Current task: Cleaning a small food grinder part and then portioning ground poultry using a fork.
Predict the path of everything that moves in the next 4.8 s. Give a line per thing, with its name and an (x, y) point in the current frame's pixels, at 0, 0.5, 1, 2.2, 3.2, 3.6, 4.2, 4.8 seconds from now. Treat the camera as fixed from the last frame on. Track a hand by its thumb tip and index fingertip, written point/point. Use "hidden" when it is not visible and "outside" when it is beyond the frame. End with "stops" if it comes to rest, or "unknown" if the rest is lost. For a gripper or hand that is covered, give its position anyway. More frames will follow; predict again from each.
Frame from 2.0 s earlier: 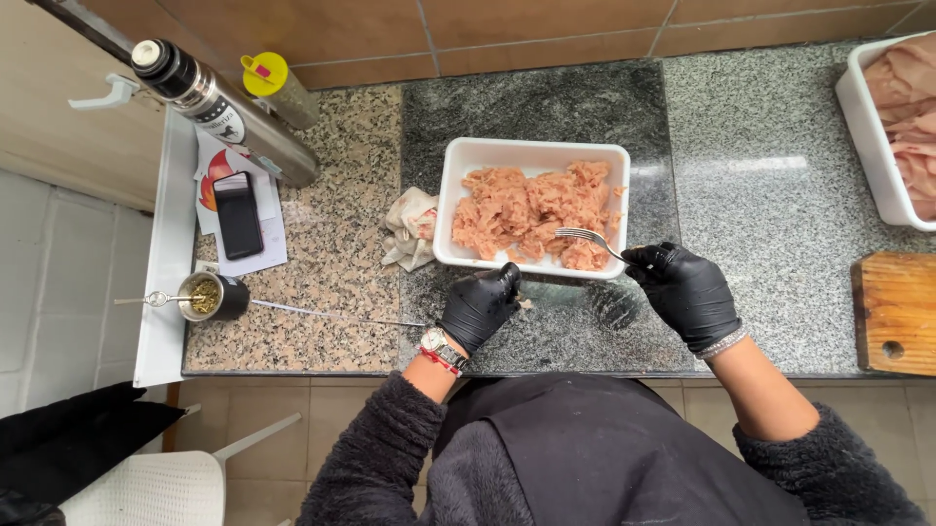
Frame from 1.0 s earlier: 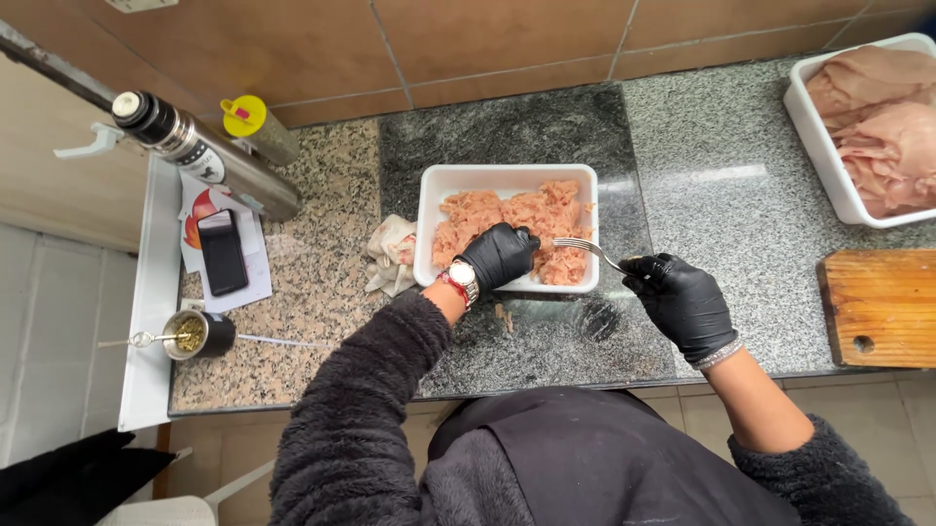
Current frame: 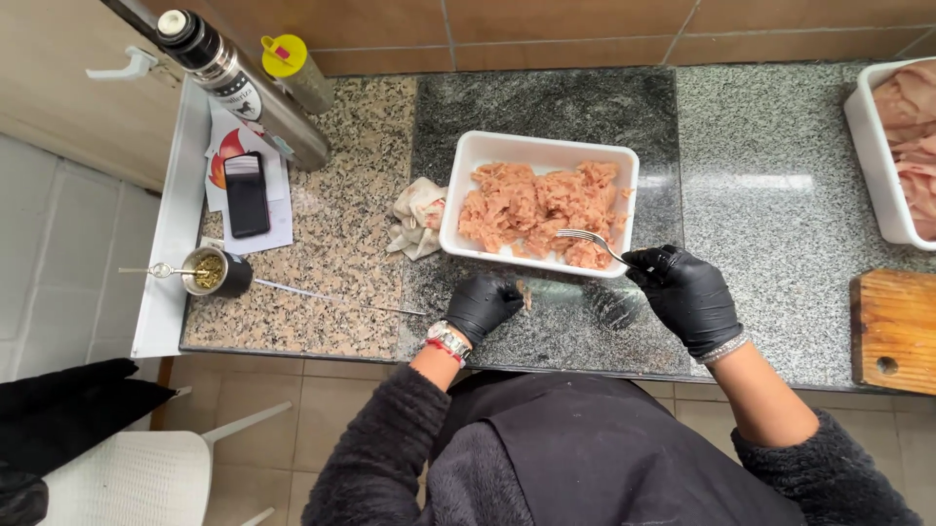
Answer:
metal fork with dark handle: (604, 245) (620, 245) (621, 243) (662, 231) (609, 242) (582, 222) (565, 215) (586, 213)
left hand: (522, 296)/(520, 289) (502, 298)/(531, 278) (505, 305)/(517, 279) (571, 236)/(567, 235) (508, 299)/(522, 284) (469, 273)/(475, 255) (490, 183)/(482, 182) (478, 167)/(473, 164)
right hand: (631, 275)/(628, 259) (646, 276)/(646, 259) (647, 273)/(648, 257) (679, 267)/(686, 252) (635, 273)/(636, 256) (621, 250)/(599, 230) (595, 239)/(584, 223) (611, 245)/(599, 219)

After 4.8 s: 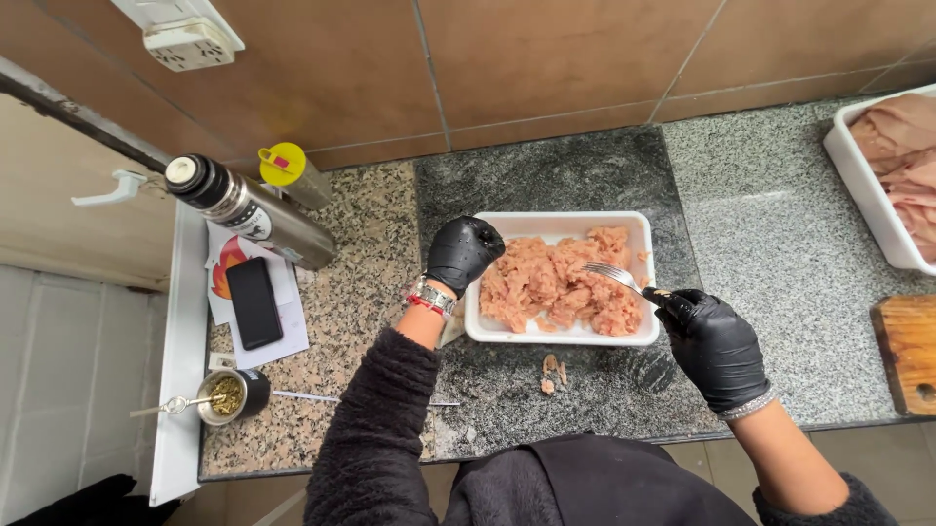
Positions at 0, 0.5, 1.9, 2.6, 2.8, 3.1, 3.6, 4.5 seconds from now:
metal fork with dark handle: (632, 283) (646, 293) (620, 333) (631, 328) (639, 331) (636, 345) (606, 384) (551, 317)
left hand: (501, 245)/(494, 242) (546, 336)/(536, 328) (469, 248)/(471, 247) (477, 244)/(483, 242) (482, 249)/(481, 250) (521, 340)/(529, 336) (532, 356)/(544, 357) (474, 336)/(470, 298)
right hand: (665, 313)/(647, 289) (686, 325)/(671, 304) (656, 360)/(641, 330) (665, 360)/(657, 331) (675, 362)/(665, 334) (669, 372)/(658, 348) (626, 386)/(634, 384) (578, 320)/(563, 314)

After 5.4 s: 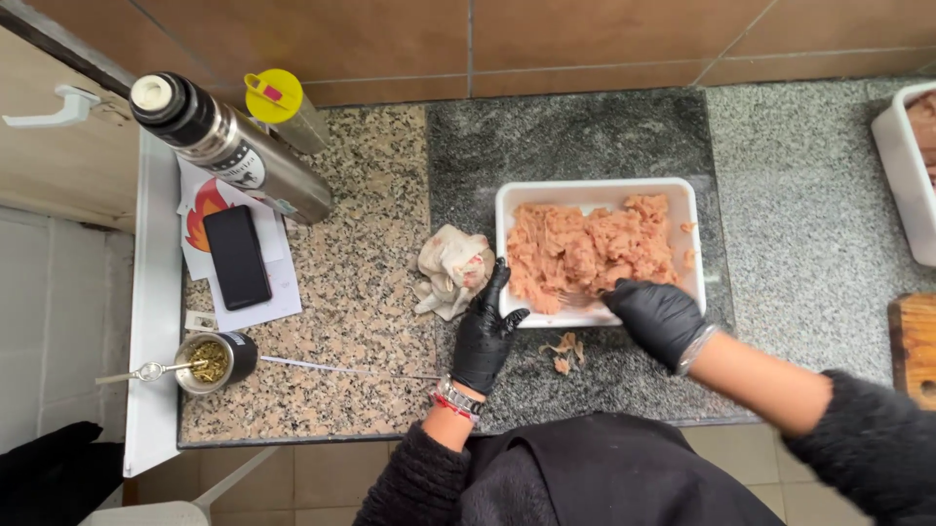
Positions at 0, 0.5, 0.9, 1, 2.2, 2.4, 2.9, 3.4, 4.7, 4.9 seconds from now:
metal fork with dark handle: (597, 298) (589, 290) (638, 290) (641, 292) (696, 307) (687, 320) (687, 317) (683, 324) (680, 324) (656, 302)
left hand: (526, 312)/(502, 265) (509, 254)/(508, 248) (534, 235)/(515, 224) (529, 232)/(514, 221) (554, 365)/(567, 353) (553, 374)/(566, 352) (573, 371)/(561, 353) (561, 381)/(571, 361) (595, 383)/(577, 368) (586, 379)/(590, 362)
right hand: (629, 308)/(609, 296) (620, 296)/(608, 287) (680, 317)/(656, 291) (681, 317)/(663, 295) (730, 330)/(731, 323) (725, 343)/(722, 333) (726, 345)/(717, 337) (719, 351)/(712, 335) (714, 347)/(704, 328) (703, 334)/(671, 302)

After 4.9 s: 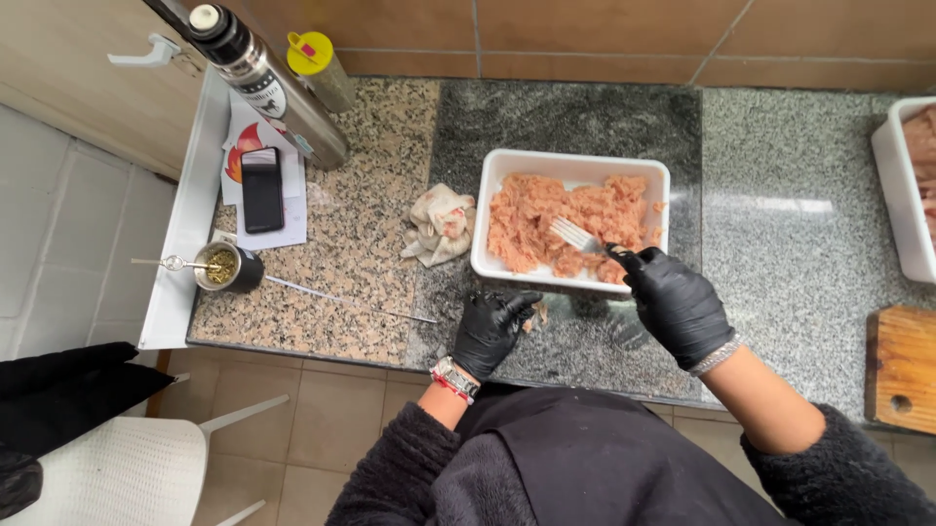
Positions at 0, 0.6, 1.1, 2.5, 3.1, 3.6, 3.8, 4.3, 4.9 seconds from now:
metal fork with dark handle: (600, 247) (522, 225) (544, 197) (627, 196) (620, 204) (633, 209) (625, 208) (625, 215) (612, 269)
left hand: (532, 314)/(538, 300) (498, 282)/(504, 275) (506, 195)/(496, 200) (501, 193)/(492, 192) (507, 193)/(490, 184) (502, 177)/(498, 176) (512, 192)/(511, 189) (511, 194)/(506, 182) (504, 260)/(526, 269)
right hand: (639, 280)/(613, 247) (546, 229)/(545, 227) (576, 204)/(574, 198) (669, 227)/(642, 189) (659, 233)/(636, 207) (665, 241)/(651, 221) (660, 240)/(639, 210) (659, 246)/(654, 237) (647, 287)/(643, 281)

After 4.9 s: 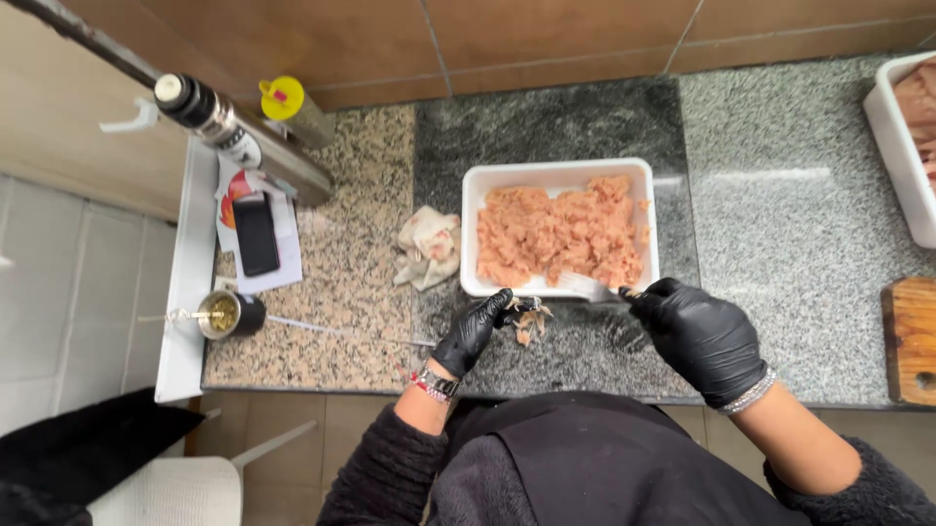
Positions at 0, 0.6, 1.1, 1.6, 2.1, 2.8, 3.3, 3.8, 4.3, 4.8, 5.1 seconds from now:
metal fork with dark handle: (605, 294) (581, 349) (562, 352) (574, 349) (567, 347) (565, 341) (567, 343) (565, 341) (533, 289) (520, 235) (545, 288)
white tray of ground poultry: (559, 231) (559, 231) (559, 231) (559, 231) (559, 231) (559, 231) (559, 231) (559, 231) (536, 256) (529, 250) (526, 238)
left hand: (502, 294)/(527, 298) (526, 330)/(519, 329) (522, 322)/(528, 315) (506, 318)/(519, 320) (493, 315)/(496, 342) (501, 322)/(534, 319) (503, 321)/(536, 332) (481, 318)/(519, 329) (467, 321)/(452, 288) (470, 315)/(436, 276) (465, 311)/(439, 272)
right hand: (642, 308)/(638, 301) (613, 362)/(593, 347) (587, 361)/(581, 352) (603, 357)/(595, 351) (596, 352)/(584, 342) (598, 360)/(586, 345) (594, 357)/(588, 347) (596, 349)/(586, 339) (562, 291)/(552, 285) (527, 239)/(539, 235) (568, 294)/(558, 286)

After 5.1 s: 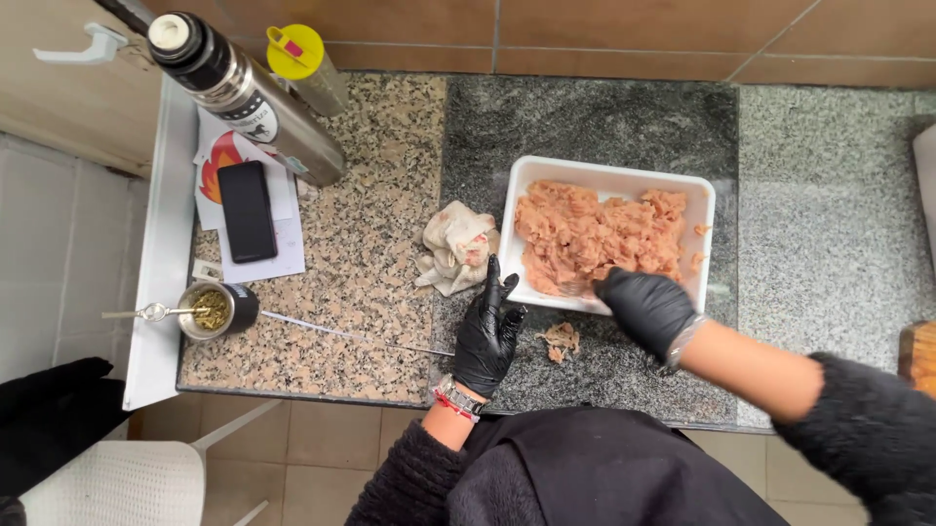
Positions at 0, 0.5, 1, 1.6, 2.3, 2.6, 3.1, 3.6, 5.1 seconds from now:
metal fork with dark handle: (592, 288) (558, 283) (562, 268) (545, 278) (563, 280) (593, 273) (611, 274) (594, 262) (692, 297)
left hand: (521, 307)/(492, 260) (520, 313)/(495, 262) (505, 306)/(494, 254) (496, 293)/(493, 243) (532, 304)/(545, 287) (528, 262)/(533, 254) (549, 247)/(548, 246) (539, 250)/(536, 246) (568, 234)/(572, 225)
right hand: (620, 298)/(606, 287) (583, 290)/(576, 279) (580, 284)/(572, 271) (576, 288)/(570, 281) (587, 307)/(582, 289) (610, 290)/(618, 289) (634, 298)/(640, 297) (612, 285)/(615, 281) (720, 330)/(715, 318)

